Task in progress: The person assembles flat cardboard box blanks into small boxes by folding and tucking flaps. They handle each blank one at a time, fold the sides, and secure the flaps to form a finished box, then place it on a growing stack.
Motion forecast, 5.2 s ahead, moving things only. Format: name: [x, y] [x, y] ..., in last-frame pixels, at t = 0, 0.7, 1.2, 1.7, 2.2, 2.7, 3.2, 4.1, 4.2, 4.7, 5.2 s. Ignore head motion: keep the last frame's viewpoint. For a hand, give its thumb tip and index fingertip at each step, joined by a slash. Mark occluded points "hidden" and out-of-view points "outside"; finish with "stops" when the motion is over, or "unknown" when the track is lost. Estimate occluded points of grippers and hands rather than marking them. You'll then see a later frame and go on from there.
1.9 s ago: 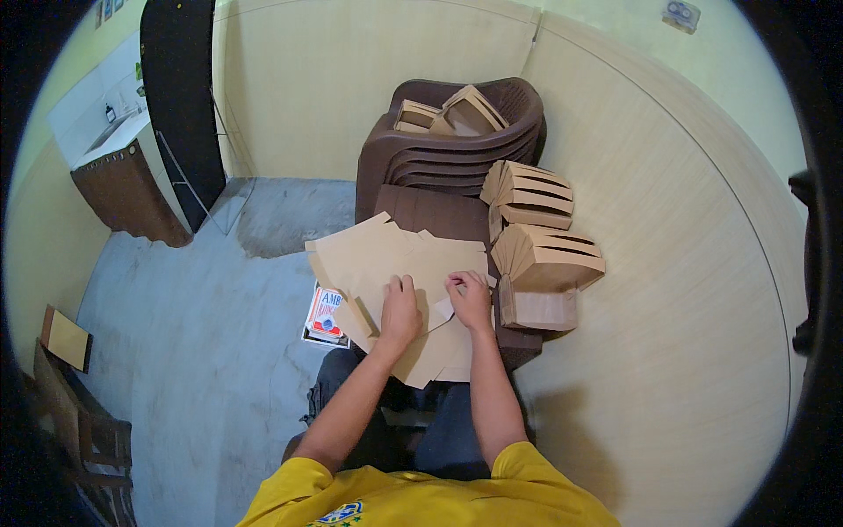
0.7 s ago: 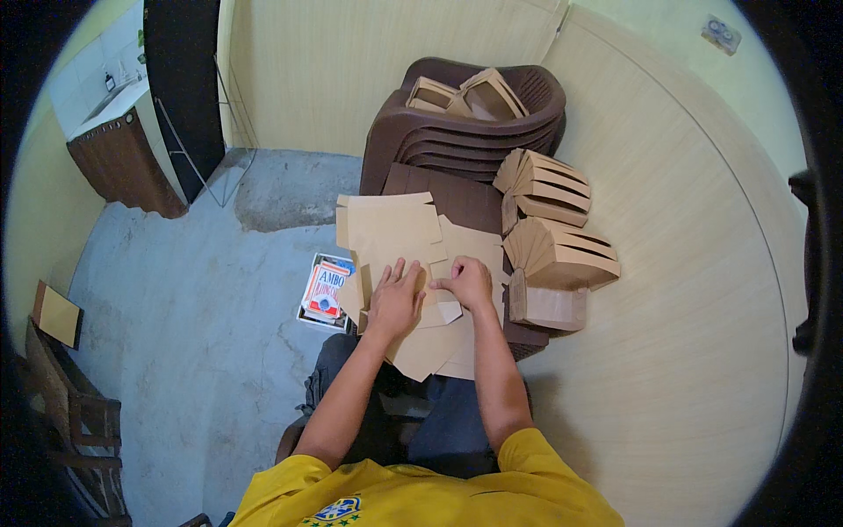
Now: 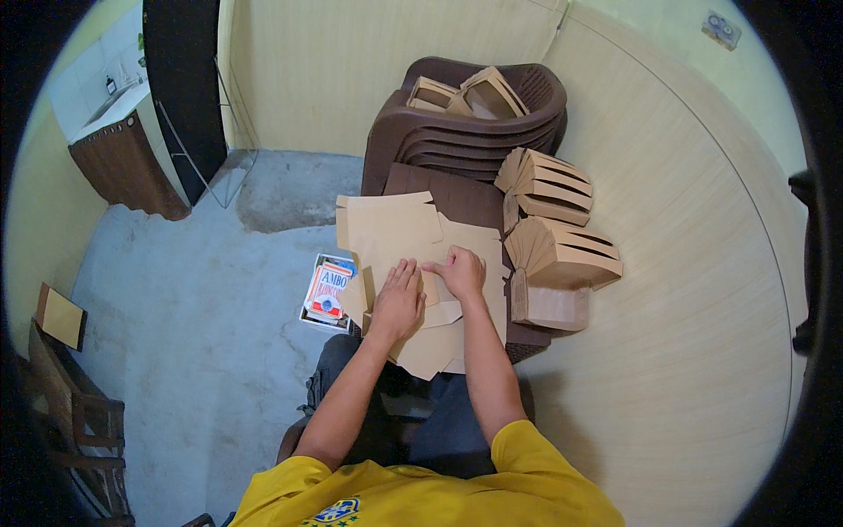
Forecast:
brown cardboard box blank: [395, 261] [395, 269] [392, 270] [393, 271] [389, 273] [387, 279] [392, 278] [395, 277] [395, 275] [392, 276] [398, 280]
left hand: [421, 294]/[415, 270] [431, 284]/[416, 244] [430, 284]/[415, 256] [424, 258]/[413, 245] [427, 254]/[418, 224] [422, 251]/[420, 233] [424, 237]/[415, 219] [428, 237]/[405, 211] [429, 239]/[407, 215] [433, 264]/[427, 247] [445, 334]/[436, 329]
right hand: [424, 266]/[450, 270] [442, 253]/[445, 247] [428, 263]/[448, 264] [446, 239]/[449, 241] [430, 246]/[429, 238] [427, 220]/[442, 223] [429, 207]/[435, 208] [420, 217]/[441, 214] [421, 215]/[439, 215] [453, 292]/[470, 282] [450, 298]/[450, 299]

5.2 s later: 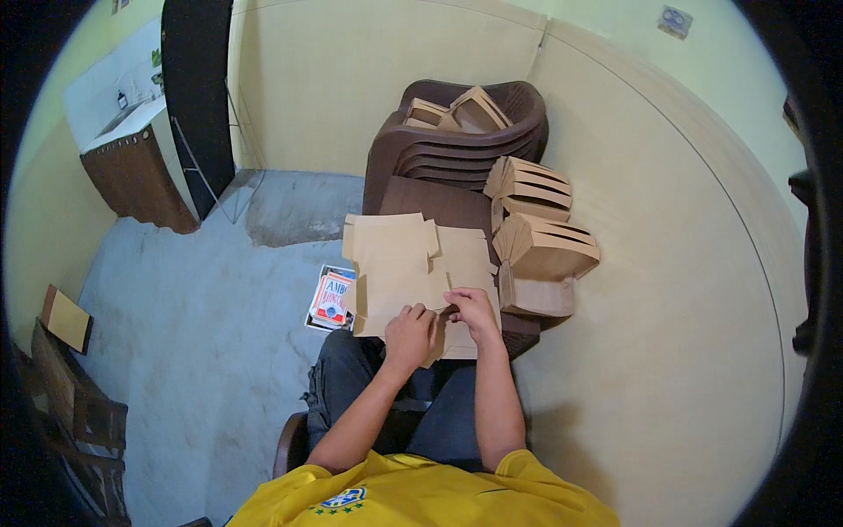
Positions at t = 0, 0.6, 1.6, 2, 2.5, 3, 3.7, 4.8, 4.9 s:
brown cardboard box blank: [395, 277] [396, 271] [386, 275] [379, 286] [387, 287] [380, 284] [384, 307] [380, 318] [371, 319]
left hand: [439, 324]/[431, 320] [424, 309]/[424, 305] [433, 319]/[434, 317] [435, 321]/[434, 320] [431, 318]/[434, 319] [434, 316]/[434, 313] [438, 336]/[417, 322] [443, 345]/[437, 340] [441, 330]/[430, 325]
right hand: [443, 294]/[444, 296] [432, 307]/[437, 295] [440, 314]/[445, 311] [444, 321]/[444, 313] [443, 324]/[445, 317] [439, 321]/[443, 313] [454, 300]/[465, 287] [451, 321]/[454, 312] [446, 324]/[447, 313]

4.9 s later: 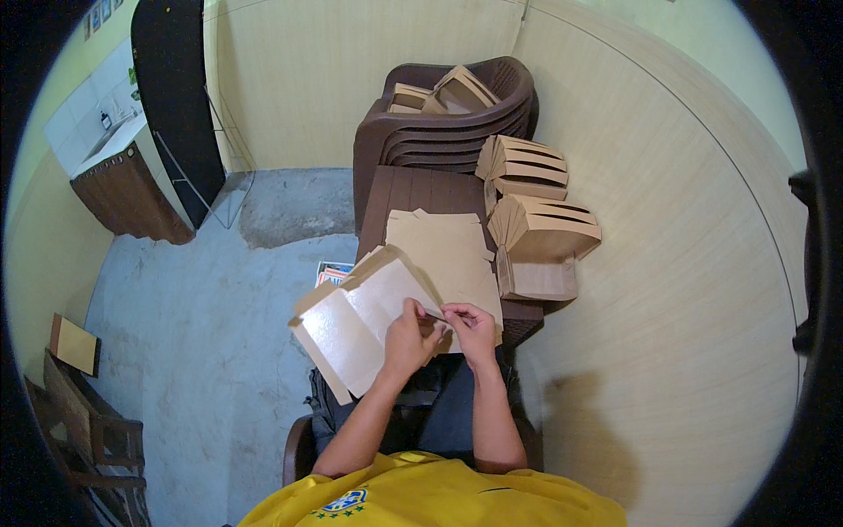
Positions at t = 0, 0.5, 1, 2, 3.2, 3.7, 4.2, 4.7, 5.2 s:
brown cardboard box blank: [366, 318] [356, 328] [379, 336] [392, 335] [390, 345] [397, 331] [397, 324] [387, 337] [388, 333]
left hand: [438, 324]/[427, 319] [429, 307]/[424, 294] [420, 316]/[422, 309] [422, 317]/[423, 306] [439, 333]/[438, 312] [418, 297]/[411, 286] [434, 339]/[438, 313] [428, 328]/[423, 313] [435, 336]/[432, 311]
right hand: [444, 316]/[444, 305] [434, 325]/[446, 310] [432, 315]/[443, 296] [432, 317]/[441, 309] [447, 314]/[448, 295] [427, 337]/[434, 319] [436, 318]/[444, 313] [438, 331]/[438, 325] [441, 326]/[444, 323]

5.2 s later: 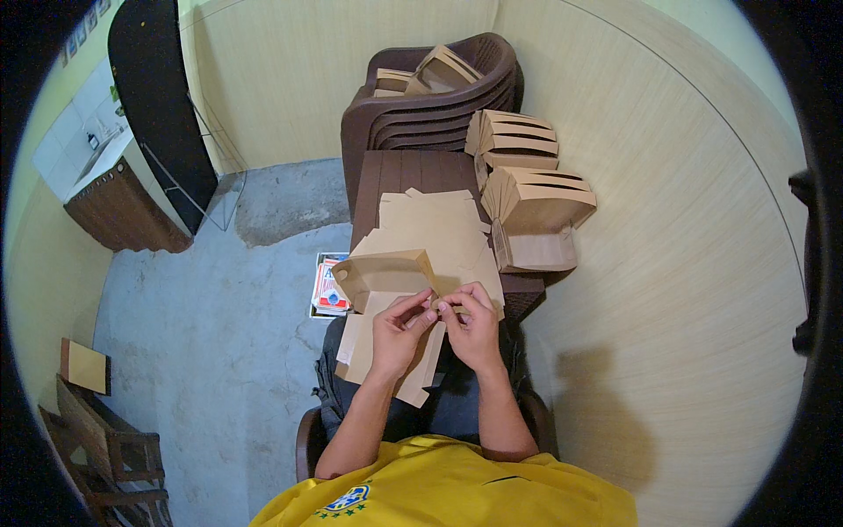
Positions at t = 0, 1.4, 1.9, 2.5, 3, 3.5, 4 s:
brown cardboard box blank: [387, 316] [432, 291] [400, 280] [381, 307] [380, 310] [384, 320] [388, 324]
left hand: [436, 315]/[430, 290] [426, 353]/[433, 348] [426, 291]/[421, 284] [419, 293]/[422, 299] [425, 300]/[428, 299] [425, 305]/[429, 295] [432, 311]/[430, 302]
right hand: [441, 305]/[443, 301] [513, 306]/[504, 257] [466, 307]/[465, 282] [431, 310]/[438, 296] [441, 302]/[447, 287] [441, 304]/[447, 291] [445, 305]/[443, 297]

